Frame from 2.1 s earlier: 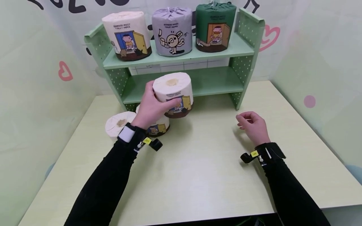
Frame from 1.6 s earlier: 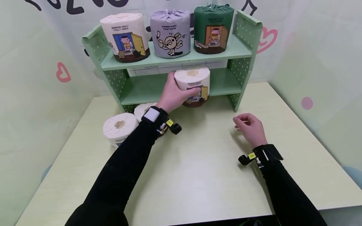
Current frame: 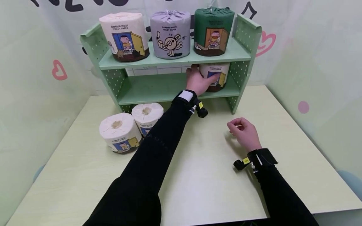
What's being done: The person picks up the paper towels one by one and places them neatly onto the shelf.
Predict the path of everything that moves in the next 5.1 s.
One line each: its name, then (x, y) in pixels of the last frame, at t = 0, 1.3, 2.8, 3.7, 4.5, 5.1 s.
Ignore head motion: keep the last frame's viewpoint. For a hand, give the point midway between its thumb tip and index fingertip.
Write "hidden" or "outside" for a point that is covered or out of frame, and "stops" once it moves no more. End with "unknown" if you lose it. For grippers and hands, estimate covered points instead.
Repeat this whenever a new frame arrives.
white wrapped toilet paper roll: (121, 133) (121, 133) (121, 133) (119, 136) (109, 132) (119, 121)
left hand: (203, 68) (195, 83) (102, 125) (109, 133) (98, 128) (108, 116)

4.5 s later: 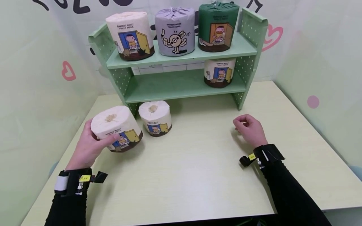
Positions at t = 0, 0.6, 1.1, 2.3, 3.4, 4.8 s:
white wrapped toilet paper roll: (117, 129) (126, 118) (137, 107) (172, 83) (184, 77) (186, 75)
left hand: (107, 126) (116, 114) (127, 102) (164, 78) (174, 70) (160, 78)

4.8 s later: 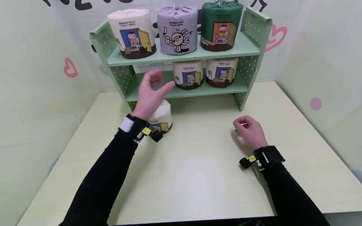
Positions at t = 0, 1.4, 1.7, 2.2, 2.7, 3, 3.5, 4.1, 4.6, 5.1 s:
white wrapped toilet paper roll: (158, 117) (158, 117) (156, 117) (155, 118) (156, 120) (156, 122) (155, 122) (150, 108) (147, 95) (148, 87)
left hand: (162, 77) (144, 114) (147, 113) (147, 115) (146, 118) (147, 119) (146, 117) (141, 103) (138, 89) (138, 81)

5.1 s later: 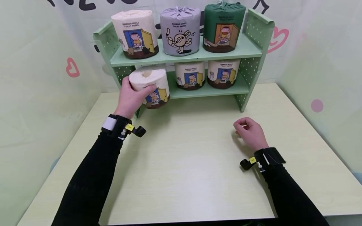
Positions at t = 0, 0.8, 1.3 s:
white wrapped toilet paper roll: (150, 87) (154, 81) (155, 79)
left hand: (141, 81) (145, 73) (144, 70)

